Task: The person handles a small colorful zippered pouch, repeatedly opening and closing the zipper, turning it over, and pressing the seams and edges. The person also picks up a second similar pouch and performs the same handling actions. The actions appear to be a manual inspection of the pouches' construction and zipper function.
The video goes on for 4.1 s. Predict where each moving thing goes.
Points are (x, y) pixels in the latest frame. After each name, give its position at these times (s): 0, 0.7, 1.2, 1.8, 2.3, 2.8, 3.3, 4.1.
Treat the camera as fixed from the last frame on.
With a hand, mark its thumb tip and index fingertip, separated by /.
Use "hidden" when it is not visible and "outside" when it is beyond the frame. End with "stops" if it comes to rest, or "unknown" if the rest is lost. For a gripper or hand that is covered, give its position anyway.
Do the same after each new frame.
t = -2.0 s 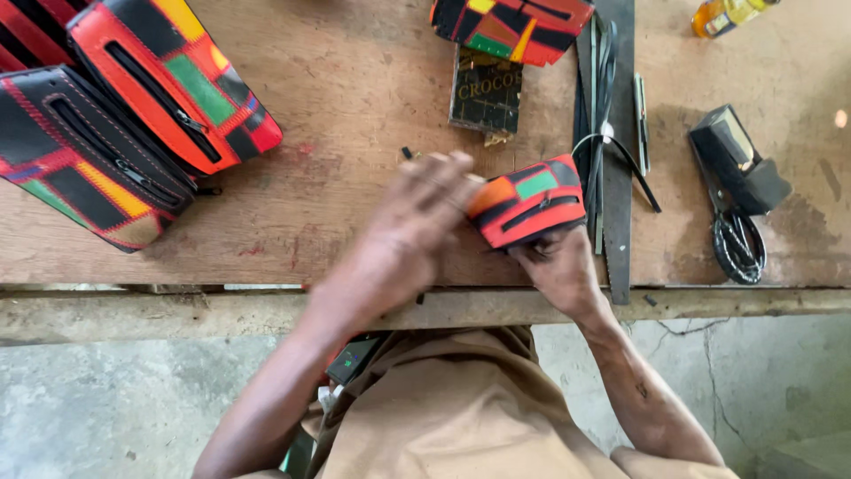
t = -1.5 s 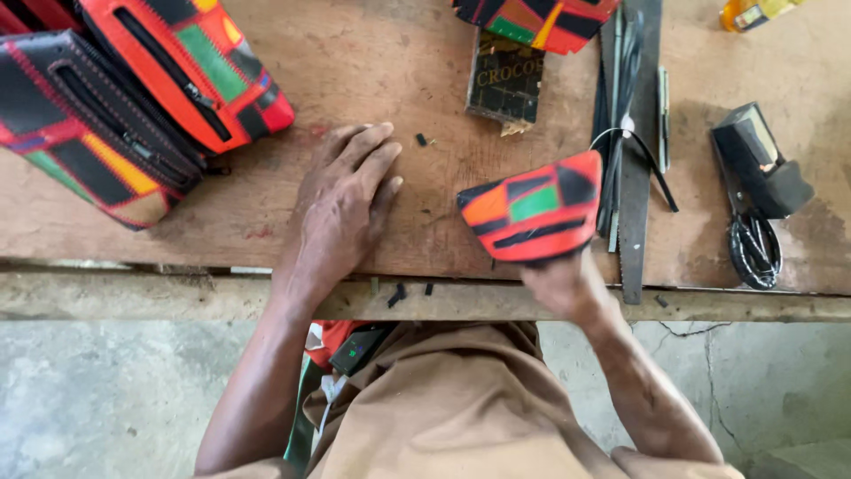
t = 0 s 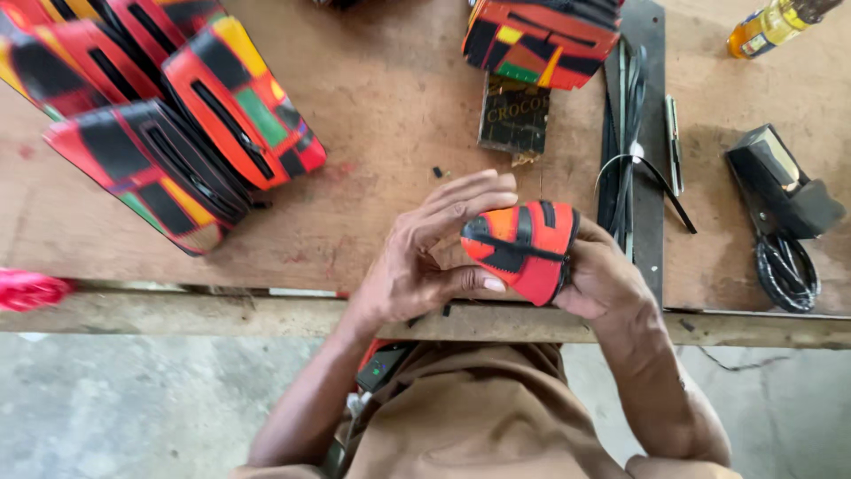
red patchwork zippered pouch: (521, 249) (520, 244) (501, 236) (471, 209) (504, 235) (516, 229) (507, 214) (497, 239)
left hand: (501, 289)/(509, 197) (509, 285)/(506, 216) (489, 266)/(492, 224) (430, 218)/(431, 190) (482, 280)/(457, 186) (506, 274)/(499, 208) (509, 237)/(505, 216) (468, 218)/(475, 172)
right hand: (552, 229)/(530, 217) (523, 292)/(519, 217) (504, 262)/(493, 235) (498, 272)/(543, 158) (501, 297)/(500, 209) (530, 287)/(521, 209) (523, 237)/(517, 211) (509, 254)/(528, 171)

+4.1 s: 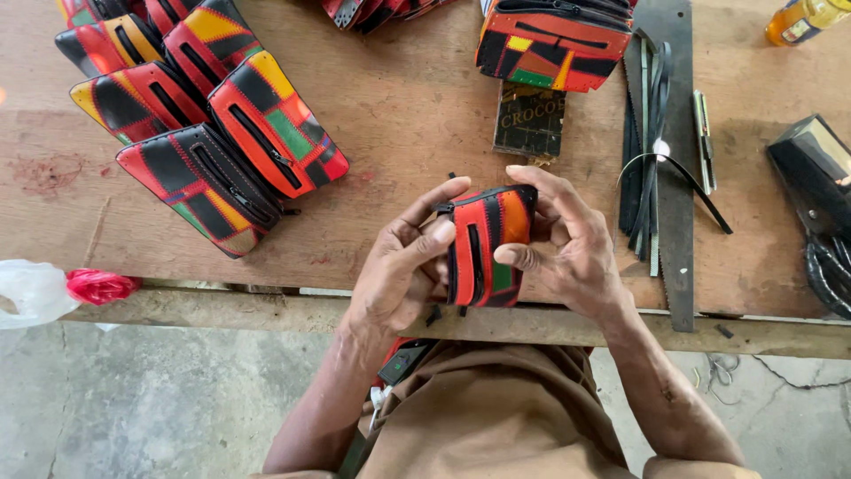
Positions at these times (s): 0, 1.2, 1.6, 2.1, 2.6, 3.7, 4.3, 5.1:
red patchwork zippered pouch: (487, 246) (498, 246) (483, 256) (481, 264) (501, 259) (492, 260) (495, 276) (532, 275)
left hand: (451, 228)/(463, 184) (454, 303)/(446, 222) (459, 269)/(450, 230) (462, 260)/(457, 256) (491, 257)/(480, 223) (486, 287)/(460, 236) (482, 287)/(478, 265) (541, 260)/(533, 242)
right hand: (499, 261)/(516, 178) (531, 284)/(507, 213) (496, 276)/(486, 224) (483, 254)/(491, 238) (541, 261)/(515, 209) (518, 309)/(499, 230) (507, 291)/(500, 252) (558, 272)/(540, 238)

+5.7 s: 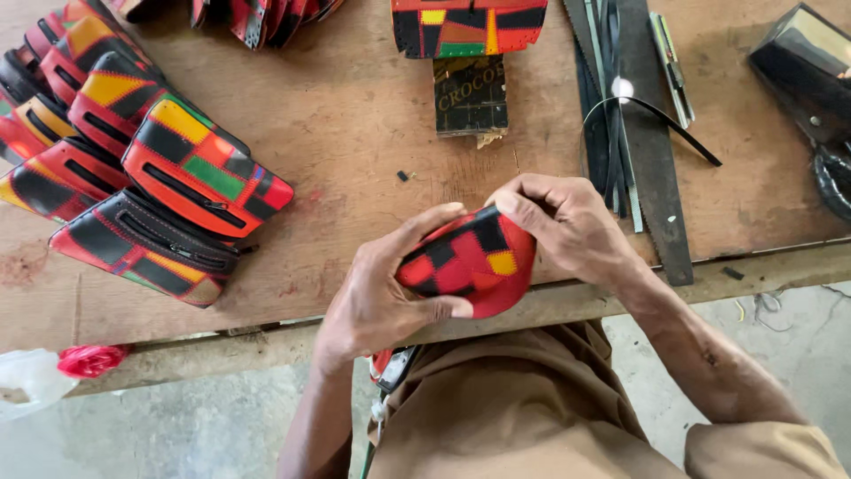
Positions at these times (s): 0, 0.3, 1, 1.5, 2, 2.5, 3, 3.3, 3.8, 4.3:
red patchwork zippered pouch: (472, 261) (459, 245) (448, 236) (460, 230) (442, 205) (422, 228) (413, 229) (395, 213) (415, 250) (416, 236)
left hand: (478, 312)/(458, 208) (449, 278)/(432, 207) (434, 290)/(407, 210) (450, 265)/(439, 221) (484, 281)/(369, 181) (434, 276)/(407, 195) (418, 281)/(402, 225) (405, 269)/(392, 227) (429, 302)/(409, 252) (425, 286)/(409, 261)
right hand: (502, 200)/(494, 208) (522, 304)/(543, 142) (465, 270)/(461, 203) (480, 269)/(469, 221) (501, 206)/(498, 191) (458, 276)/(475, 212) (446, 270)/(428, 215) (424, 264)/(413, 223) (446, 299)/(428, 243) (438, 289)/(427, 248)

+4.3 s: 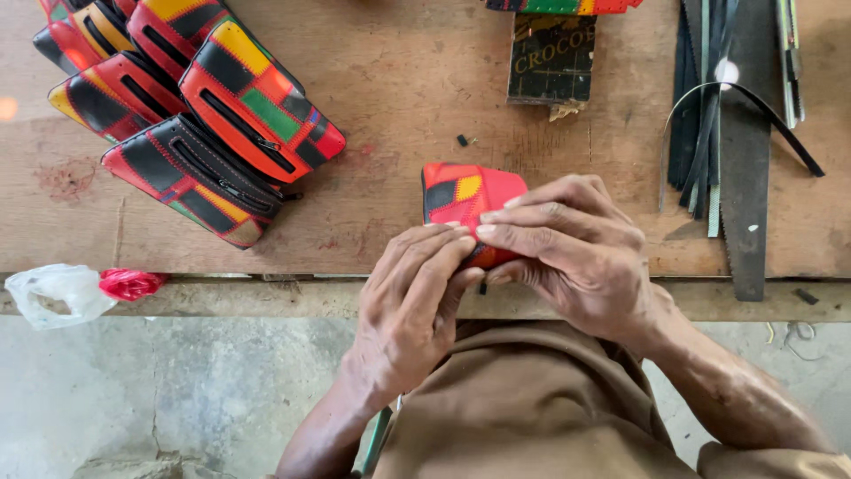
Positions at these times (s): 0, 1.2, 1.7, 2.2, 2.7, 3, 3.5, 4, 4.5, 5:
red patchwork zippered pouch: (473, 213) (504, 263) (545, 236) (535, 272) (546, 255) (538, 243) (515, 242) (497, 252) (503, 237) (549, 223)
left hand: (475, 269)/(463, 239) (525, 252)/(490, 199) (502, 244)/(526, 204) (506, 229)/(522, 206) (514, 254)/(487, 205) (512, 263)/(486, 195) (490, 234)/(497, 198) (498, 240)/(504, 216) (522, 280)/(483, 166) (522, 290)/(497, 180)
right hand: (489, 274)/(486, 229) (533, 201)/(552, 186) (552, 166)/(575, 148) (524, 201)/(544, 184) (539, 202)/(562, 184) (522, 204)/(554, 184) (529, 206)/(548, 192) (523, 205)/(539, 191) (556, 193)/(549, 177) (516, 246)/(498, 221)

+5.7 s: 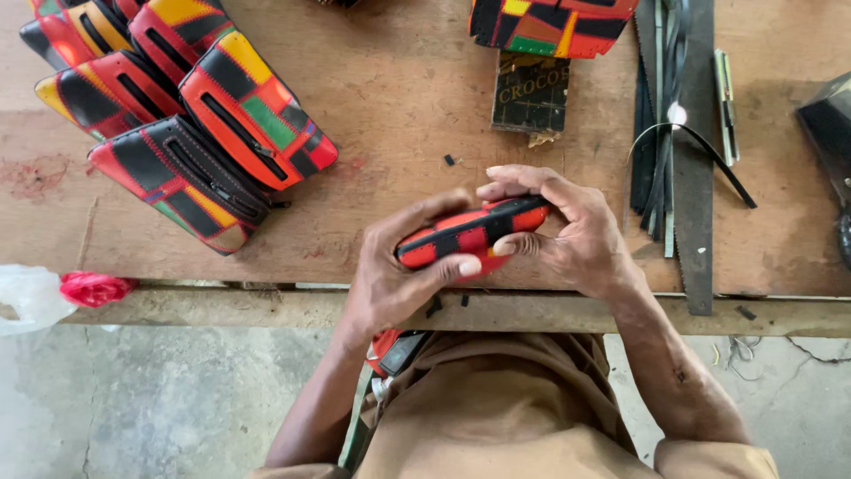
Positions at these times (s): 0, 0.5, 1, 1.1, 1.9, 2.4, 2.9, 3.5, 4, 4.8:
red patchwork zippered pouch: (472, 237) (481, 229) (518, 272) (511, 270) (515, 284) (499, 263) (507, 271) (505, 276) (442, 213) (468, 220)
left hand: (475, 269)/(459, 204) (474, 250)/(453, 207) (512, 276)/(508, 212) (509, 267)/(506, 210) (521, 287)/(514, 236) (505, 275)/(462, 191) (515, 285)/(481, 211) (510, 291)/(465, 214) (441, 195)/(386, 138) (466, 190)/(419, 103)
right hand: (499, 251)/(499, 170) (516, 274)/(553, 156) (505, 224)/(514, 184) (503, 218)/(503, 179) (498, 235)/(505, 203) (522, 216)/(541, 183) (515, 212)/(533, 191) (507, 223)/(532, 203) (526, 235)/(522, 204) (481, 292)/(471, 277)

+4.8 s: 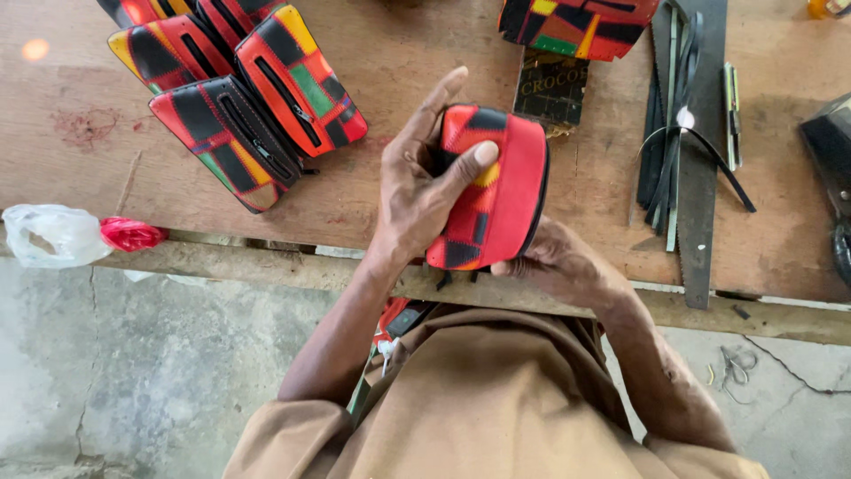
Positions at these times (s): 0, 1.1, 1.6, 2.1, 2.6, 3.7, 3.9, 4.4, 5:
red patchwork zippered pouch: (489, 189) (480, 200) (449, 210) (458, 230) (484, 248) (291, 164) (269, 155) (280, 134) (280, 134)
left hand: (494, 150)/(456, 68) (465, 226)/(411, 133) (468, 207)/(440, 162) (492, 249)/(464, 185) (487, 250)/(483, 214) (344, 186)/(206, 142) (322, 184)/(222, 114) (364, 139)/(221, 59) (626, 76)/outside
right hand: (493, 266)/(485, 250) (511, 248)/(524, 147) (491, 229)/(483, 176) (505, 224)/(504, 170) (505, 236)/(502, 214) (366, 185)/(358, 140) (353, 173)/(329, 132) (399, 144)/(394, 115) outside

